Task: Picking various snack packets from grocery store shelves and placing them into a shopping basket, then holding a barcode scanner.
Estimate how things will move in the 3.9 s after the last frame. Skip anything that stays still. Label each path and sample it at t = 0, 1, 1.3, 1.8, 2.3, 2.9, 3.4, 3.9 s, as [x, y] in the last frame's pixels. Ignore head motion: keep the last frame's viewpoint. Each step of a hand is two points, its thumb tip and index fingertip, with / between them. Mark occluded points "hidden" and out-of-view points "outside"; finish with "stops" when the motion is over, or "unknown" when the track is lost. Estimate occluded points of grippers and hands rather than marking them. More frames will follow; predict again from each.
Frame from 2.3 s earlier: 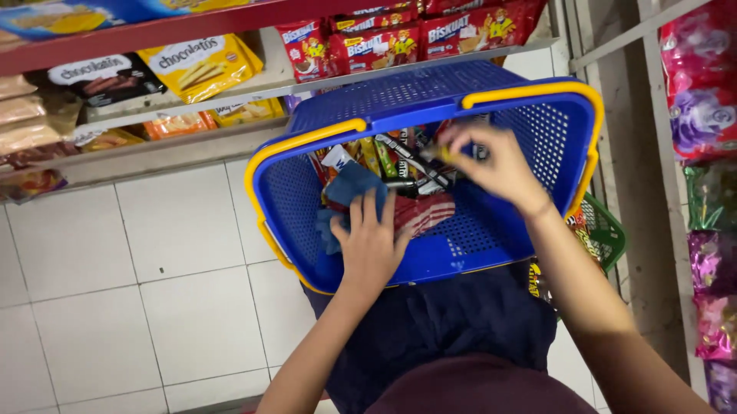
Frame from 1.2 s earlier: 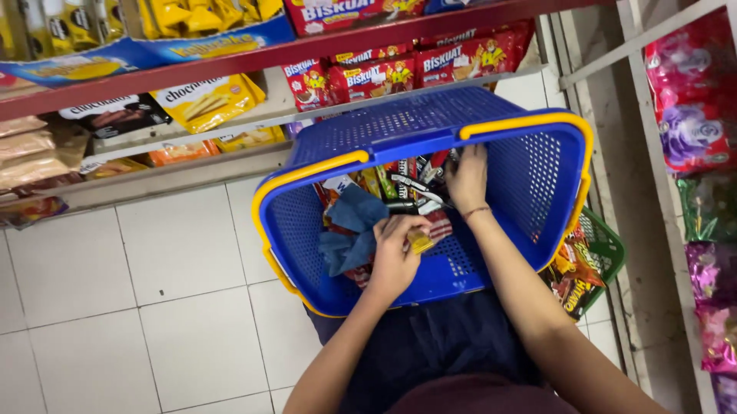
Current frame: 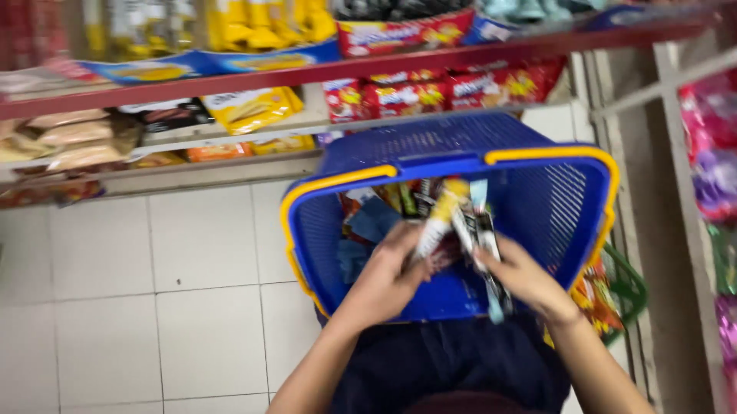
black Chocolatos wafer stick: [465, 233] [449, 230] [445, 224] outside hidden hidden hidden hidden
light blue Chocolatos wafer stick: [486, 247] [483, 240] [485, 233] [489, 236] [489, 229] [519, 184] [516, 4] hidden
black Chocolatos wafer stick: [492, 247] [498, 248] [498, 248] [504, 252] [503, 250] [518, 227] [541, 211] [541, 178]
right hand: [476, 252]/[471, 250] [457, 262]/[457, 237] [446, 267]/[459, 249] [500, 223]/[480, 204] [506, 205]/[476, 183] [539, 182]/[508, 157] [562, 188]/[532, 161] [549, 156]/[532, 128]

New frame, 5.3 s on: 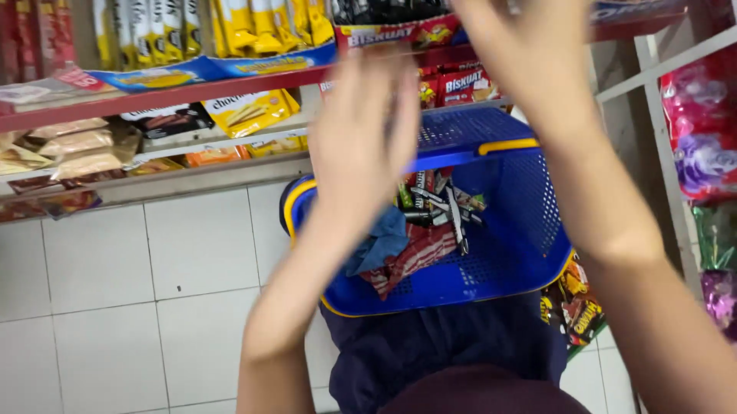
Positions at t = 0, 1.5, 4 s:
black Chocolatos wafer stick: [456, 219] [478, 219] hidden
black Chocolatos wafer stick: [430, 198] [419, 217] hidden
left hand: [413, 82]/[405, 65] [400, 215]/[399, 206] [368, 45]/[350, 43]

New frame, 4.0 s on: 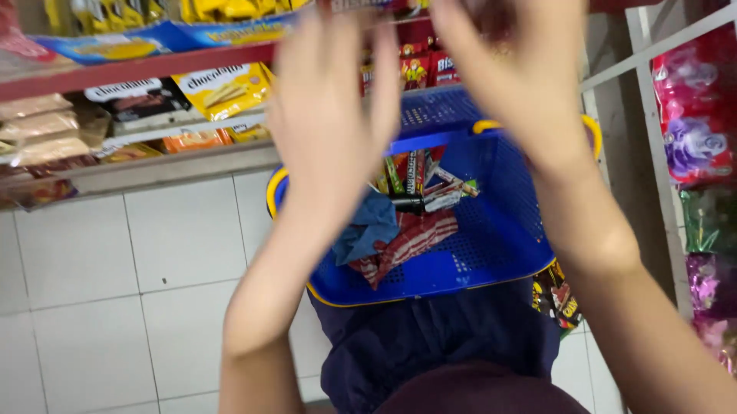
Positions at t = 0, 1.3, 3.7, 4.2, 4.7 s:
blue cloth: [368, 228] [368, 228] [368, 228] [370, 211] [357, 221]
red and white striped cloth: [412, 239] [412, 239] [412, 239] [414, 227] [418, 225]
left hand: [388, 43]/[369, 41] [423, 192]/[416, 188] unknown

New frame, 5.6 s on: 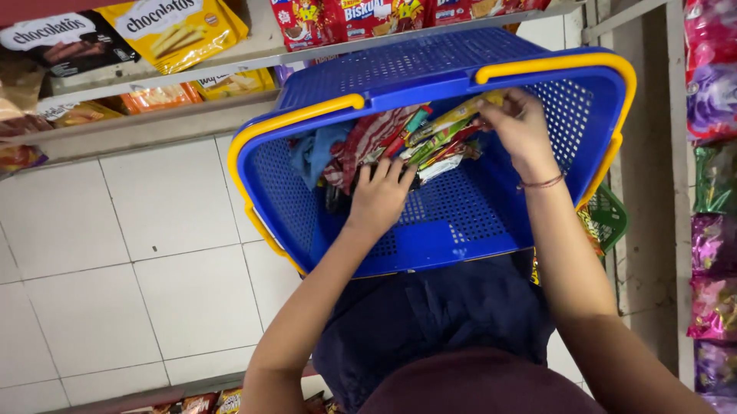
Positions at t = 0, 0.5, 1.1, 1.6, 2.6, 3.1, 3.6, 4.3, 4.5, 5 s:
blue cloth: [319, 152] [319, 152] [319, 152] [319, 152] [319, 152] [331, 156] [445, 193] [440, 222] [436, 232] [420, 236]
red and white striped cloth: [368, 140] [364, 147] [371, 162] [371, 162] [371, 162] [377, 164] [495, 196] [479, 235] [471, 244] [497, 256]
black barcode scanner: [337, 198] [337, 198] [337, 198] [337, 198] [337, 198] [337, 198] [337, 198] [369, 207] [397, 224] [460, 218]
yellow Chocolatos wafer stick: [451, 118] [445, 125] [462, 194] outside hidden hidden hidden hidden hidden hidden
left hand: [400, 184]/[412, 161] [424, 190]/[411, 143] [404, 218]/[405, 197] [145, 107]/[90, 67] unknown
right hand: [479, 104]/[480, 98] [478, 104]/[489, 116] [533, 161]/[542, 197] [562, 90]/[535, 114] [380, 196]/[373, 177] [394, 174]/[385, 146] [499, 192]/[483, 163] [476, 244]/[460, 219] [467, 222]/[444, 218] [486, 219]/[449, 211]

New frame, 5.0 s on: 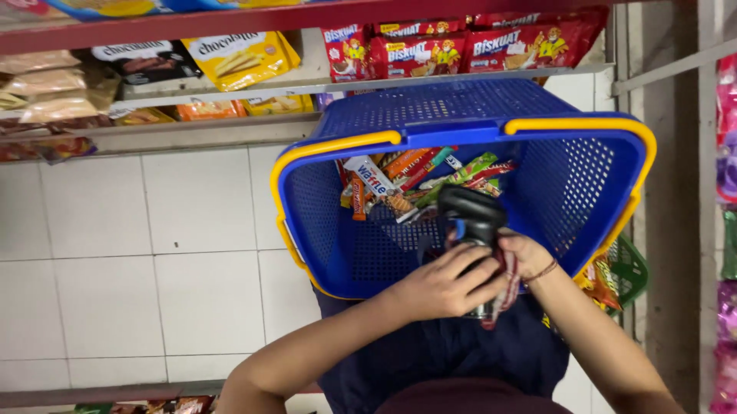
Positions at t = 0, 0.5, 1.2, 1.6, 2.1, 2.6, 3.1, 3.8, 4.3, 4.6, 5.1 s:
blue cloth: [431, 253] [445, 282] [441, 280] [446, 272] [447, 270] [452, 271] [457, 270] [457, 264] [449, 262] [438, 259] [444, 251]
red and white striped cloth: [504, 282] [510, 295] [509, 296] [521, 303] [517, 308] [521, 311] [516, 311] [517, 312] [502, 312] [476, 262] [464, 237]
black barcode scanner: [472, 236] [494, 244] [493, 241] [512, 246] [507, 252] [516, 253] [513, 254] [514, 255] [498, 254] [465, 211] [462, 189]
red and white snack stick: hidden hidden hidden hidden hidden hidden hidden hidden [482, 167] [441, 175] [453, 175]
orange and white snack stick: hidden hidden hidden hidden hidden hidden hidden hidden [486, 163] [454, 171] [437, 181]
left hand: [481, 288]/[504, 273] [411, 172]/[412, 152] [397, 173]/[395, 159] [383, 196]/[382, 198] [444, 210]/[452, 194] [438, 216]/[434, 197] [453, 204]/[451, 196] [443, 169]/[446, 162] [431, 170]/[438, 147] [430, 193]/[426, 171] [438, 205]/[434, 191]
right hand: [497, 243]/[462, 233] [512, 259]/[470, 239] [512, 259]/[473, 237] [533, 271]/[490, 248] [528, 284]/[489, 259] [532, 286]/[492, 258] [528, 290]/[487, 261] [529, 287]/[489, 260] [507, 286]/[475, 249] [466, 223]/[459, 215] [458, 197]/[449, 202]

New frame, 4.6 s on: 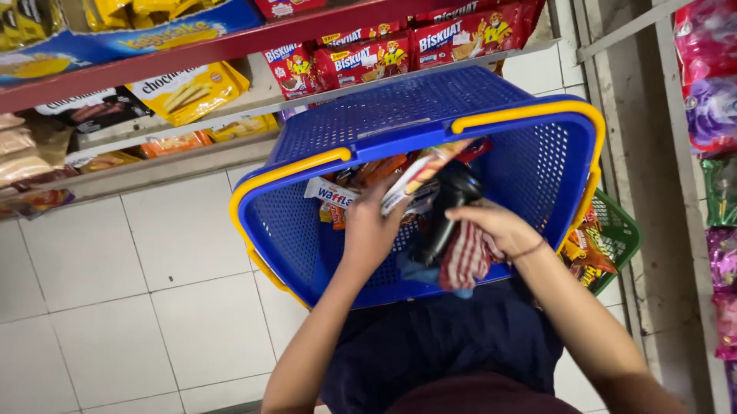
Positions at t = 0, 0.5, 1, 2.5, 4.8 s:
blue cloth: [419, 265] [425, 255] [439, 255] [439, 255] hidden
red and white striped cloth: [466, 255] [452, 232] [463, 229] [463, 229] [481, 210]
black barcode scanner: [447, 207] [441, 185] hidden [445, 174] [445, 174]
red and white snack stick: [412, 178] [424, 177] [455, 187] outside hidden
orange and white snack stick: [424, 173] [408, 185] [431, 196] [382, 176] hidden
left hand: [404, 198]/[397, 177] [413, 210]/[407, 195] [437, 235]/[436, 234] [374, 234]/[370, 193] [442, 232]/[456, 204]
right hand: [450, 218]/[443, 210] [439, 192]/[432, 197] [476, 193]/[470, 177] outside unknown

